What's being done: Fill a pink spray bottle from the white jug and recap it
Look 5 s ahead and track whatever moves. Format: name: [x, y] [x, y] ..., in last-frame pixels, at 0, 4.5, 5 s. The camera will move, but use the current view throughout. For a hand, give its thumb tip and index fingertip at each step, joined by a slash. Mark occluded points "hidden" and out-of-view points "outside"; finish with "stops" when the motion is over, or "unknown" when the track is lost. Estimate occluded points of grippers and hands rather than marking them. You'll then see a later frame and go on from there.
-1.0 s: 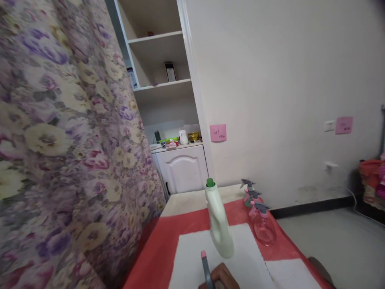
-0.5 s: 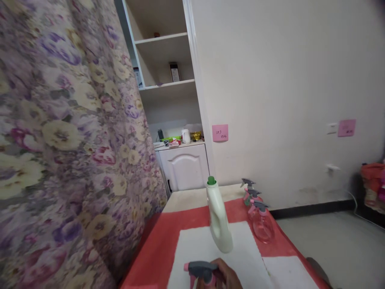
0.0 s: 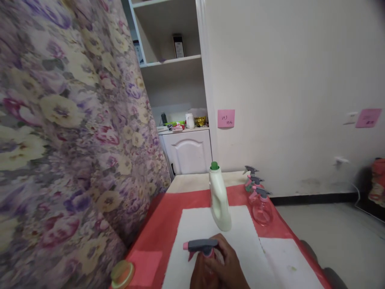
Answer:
white jug with green spout: [220, 199] [238, 215] [262, 242]
translucent pink spray bottle body: [208, 275] [211, 261] [211, 261]
grey and pink spray trigger head with tube: [202, 246] [180, 240] [179, 239]
left hand: [221, 264]/[216, 249] [180, 253]/[179, 240] [190, 259]/[190, 248]
right hand: [209, 260]/[209, 252] [238, 218]/[240, 216] [272, 241]/[267, 234]

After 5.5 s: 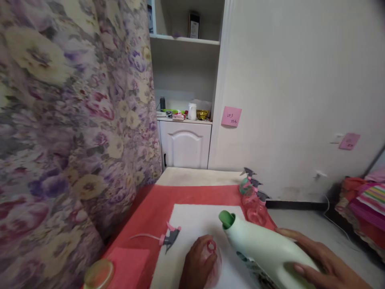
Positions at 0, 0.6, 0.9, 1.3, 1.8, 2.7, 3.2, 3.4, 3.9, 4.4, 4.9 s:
white jug with green spout: [271, 255] [267, 250] [259, 245] [254, 242] [255, 240] [254, 238] [254, 237] [255, 237] [255, 235] stops
translucent pink spray bottle body: [211, 263] [202, 249] stops
left hand: [213, 253]/[213, 239] [206, 237]/[208, 230] [205, 239]/[209, 230] [206, 240]/[210, 233] stops
right hand: [295, 266]/[280, 234] [281, 256]/[266, 229] [266, 244]/[249, 225] [262, 240]/[240, 224] [262, 239]/[240, 223] [261, 237]/[234, 222] [257, 235]/[234, 222] [259, 236]/[235, 223] [258, 234]/[233, 222] [257, 233]/[232, 222] [257, 231]/[230, 219]

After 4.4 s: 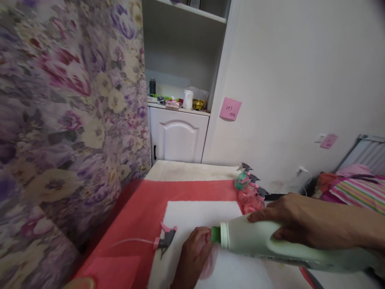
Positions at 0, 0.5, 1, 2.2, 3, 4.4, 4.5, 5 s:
white jug with green spout: [280, 240] [280, 238] [280, 237] [280, 234] [278, 232] stops

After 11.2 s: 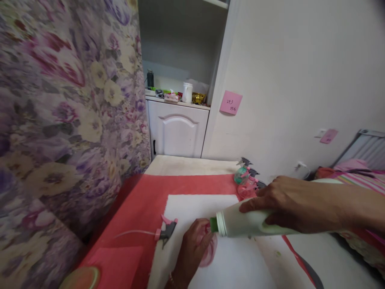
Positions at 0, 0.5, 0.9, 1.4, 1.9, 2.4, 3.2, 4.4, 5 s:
white jug with green spout: [273, 216] [273, 216] [273, 215] [272, 215] [271, 214] [271, 214] [270, 213] [259, 213] [214, 187]
left hand: [211, 231]/[213, 226] [211, 231]/[214, 227] [211, 231]/[213, 227] [211, 231]/[213, 227] [211, 231]/[213, 227] [211, 231]/[213, 227] [211, 231]/[213, 227] [203, 230]/[208, 222] [200, 263]/[201, 226]
right hand: [271, 223]/[245, 220] [271, 223]/[245, 220] [270, 223]/[244, 219] [270, 223]/[247, 224] [269, 222]/[245, 223] [268, 223]/[248, 224] [266, 222]/[243, 223] [269, 199]/[259, 179] [217, 193]/[230, 178]

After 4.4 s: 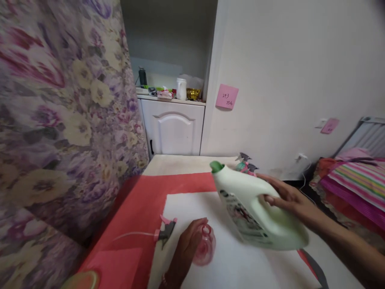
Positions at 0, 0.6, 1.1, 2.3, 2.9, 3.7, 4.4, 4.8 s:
white jug with green spout: [257, 210] [212, 185] stops
translucent pink spray bottle body: [203, 245] [202, 243] [202, 241] [219, 256] [217, 255] [218, 254] [217, 253] [220, 255]
grey and pink spray trigger head with tube: [166, 230] [166, 230] [166, 230] [166, 230] [165, 232] [188, 224] [220, 219] [225, 227]
left hand: [201, 230]/[206, 221] [200, 261]/[200, 225] [205, 255]/[202, 225] [172, 255]/[173, 245] [161, 238]/[165, 236] [210, 237]/[192, 222] [236, 236]/[221, 220] [234, 238]/[228, 229]
right hand: [267, 196]/[256, 176] [214, 192]/[228, 176] [223, 228]/[223, 213] [223, 272]/[223, 236] [220, 271]/[220, 235] stops

